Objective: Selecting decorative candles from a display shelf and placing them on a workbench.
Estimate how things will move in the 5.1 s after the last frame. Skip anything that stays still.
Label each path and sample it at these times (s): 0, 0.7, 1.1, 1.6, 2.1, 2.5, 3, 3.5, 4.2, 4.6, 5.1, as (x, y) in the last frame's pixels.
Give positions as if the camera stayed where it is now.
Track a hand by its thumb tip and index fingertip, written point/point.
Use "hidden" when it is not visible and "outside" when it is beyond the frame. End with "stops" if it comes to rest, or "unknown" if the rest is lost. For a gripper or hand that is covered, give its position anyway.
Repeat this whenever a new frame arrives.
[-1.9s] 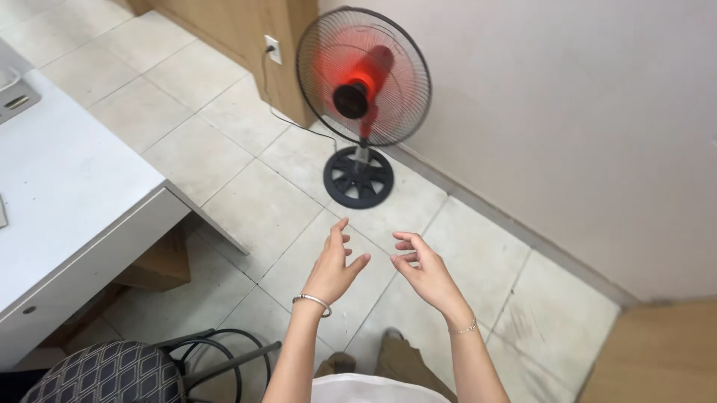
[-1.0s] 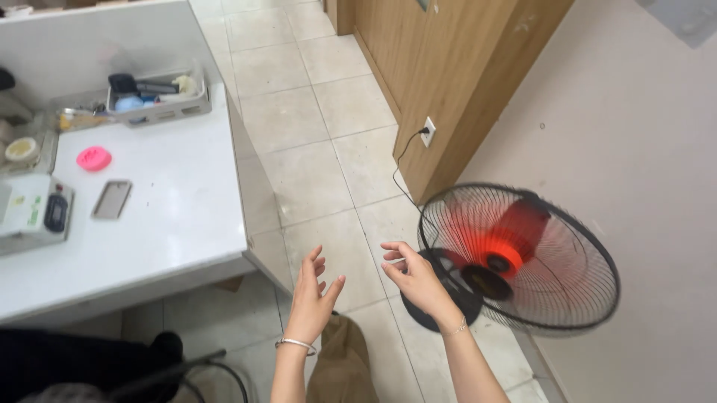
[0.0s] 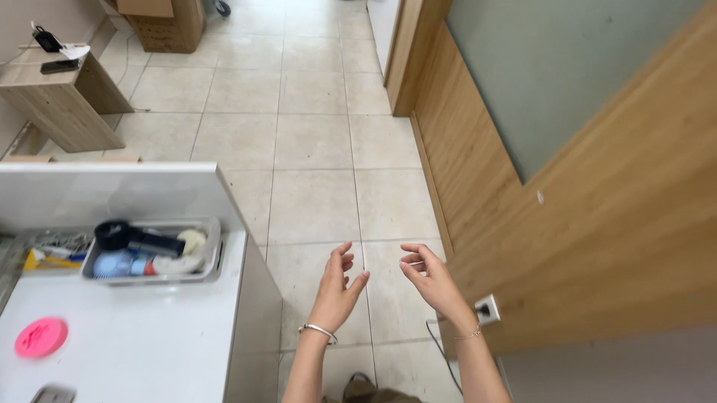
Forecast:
left hand: (367, 273)/(348, 244) (347, 97)/(342, 89) (344, 49)/(335, 40) (351, 0)/outside outside outside outside outside outside outside outside
right hand: (403, 265)/(402, 249) (372, 94)/(372, 89) (364, 44)/(365, 42) outside outside outside outside outside outside outside outside

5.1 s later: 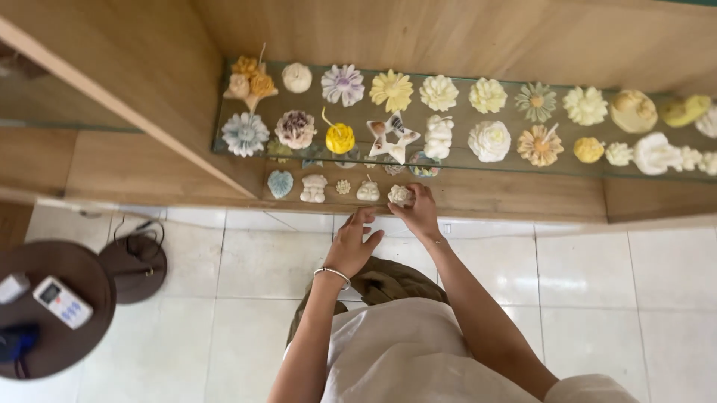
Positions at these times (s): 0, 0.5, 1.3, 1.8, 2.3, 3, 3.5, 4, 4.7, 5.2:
white flower-shaped candle: (399, 195) (427, 233) outside outside outside outside outside outside outside outside
left hand: (382, 233)/(372, 211) (412, 229)/(425, 229) outside/(652, 385) outside outside outside outside outside outside outside
right hand: (390, 204)/(406, 186) (414, 250)/(439, 213) outside/(650, 397) outside outside outside outside outside outside outside

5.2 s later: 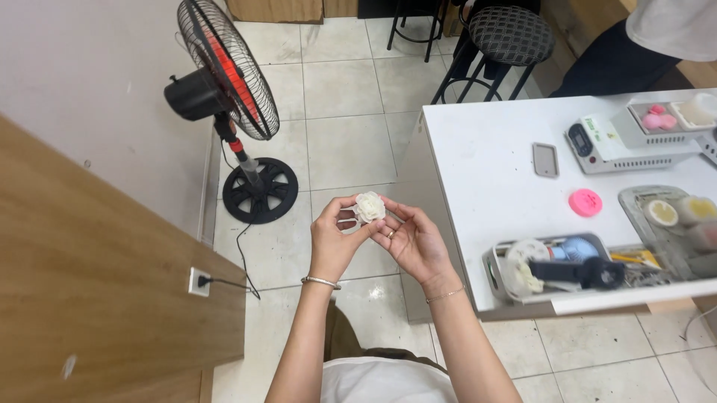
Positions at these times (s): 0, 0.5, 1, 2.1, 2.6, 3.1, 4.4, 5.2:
white flower-shaped candle: (370, 207) (362, 53) outside outside outside outside outside outside
left hand: (379, 221)/(361, 201) (369, 73)/(358, 58) outside outside outside outside outside outside
right hand: (403, 206)/(376, 198) (390, 68)/(373, 63) outside outside outside outside outside outside

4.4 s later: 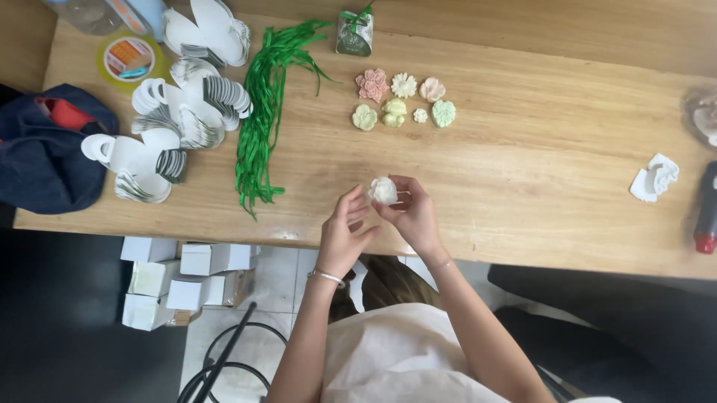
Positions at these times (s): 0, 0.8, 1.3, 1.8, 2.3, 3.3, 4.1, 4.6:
white flower-shaped candle: (383, 190) (361, 145) (361, 141) (360, 138) (360, 138) hidden hidden hidden
left hand: (381, 228)/(360, 187) (349, 240)/(337, 226) (351, 239)/(340, 225) (352, 241)/(341, 230) (329, 290)/(315, 279) outside outside outside
right hand: (376, 204)/(390, 179) (354, 159)/(370, 143) (352, 154)/(370, 138) (350, 156)/(371, 132) (313, 214)/(317, 192) outside outside outside

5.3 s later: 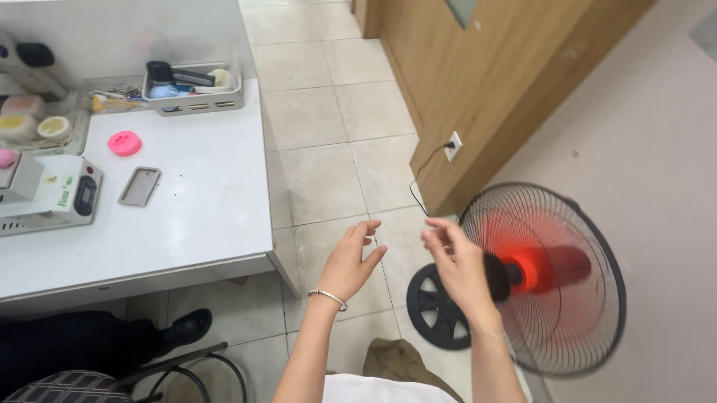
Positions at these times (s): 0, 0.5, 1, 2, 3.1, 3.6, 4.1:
left hand: (385, 248)/(377, 225) (379, 157)/(372, 145) (340, 40)/(332, 28) outside outside outside outside

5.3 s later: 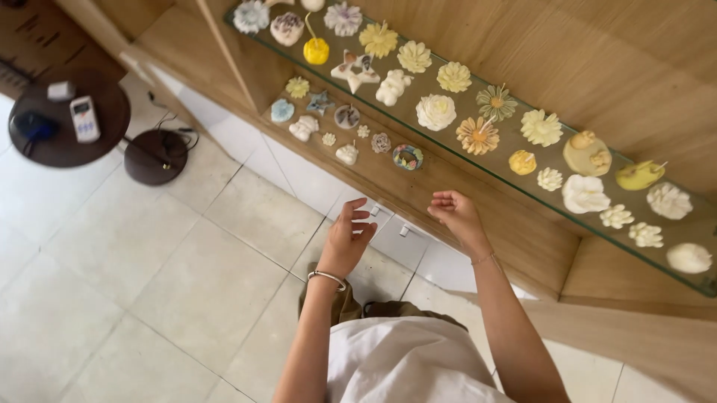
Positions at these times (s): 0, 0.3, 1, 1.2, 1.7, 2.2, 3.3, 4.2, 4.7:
blue ring-shaped candle with colorful flowers: (408, 157) (408, 157) (408, 157) (409, 155) (390, 176) (403, 188) outside outside outside
left hand: (372, 226)/(364, 203) (353, 209)/(350, 193) (308, 213)/(309, 201) (309, 212)/(310, 201) (351, 167)/(363, 175) (407, 168)/(426, 187) outside outside outside
right hand: (430, 208)/(433, 197) (407, 187)/(432, 161) (388, 163)/(426, 170) (391, 156)/(431, 167) (372, 195)/(413, 168) (382, 225)/(424, 172) outside outside outside

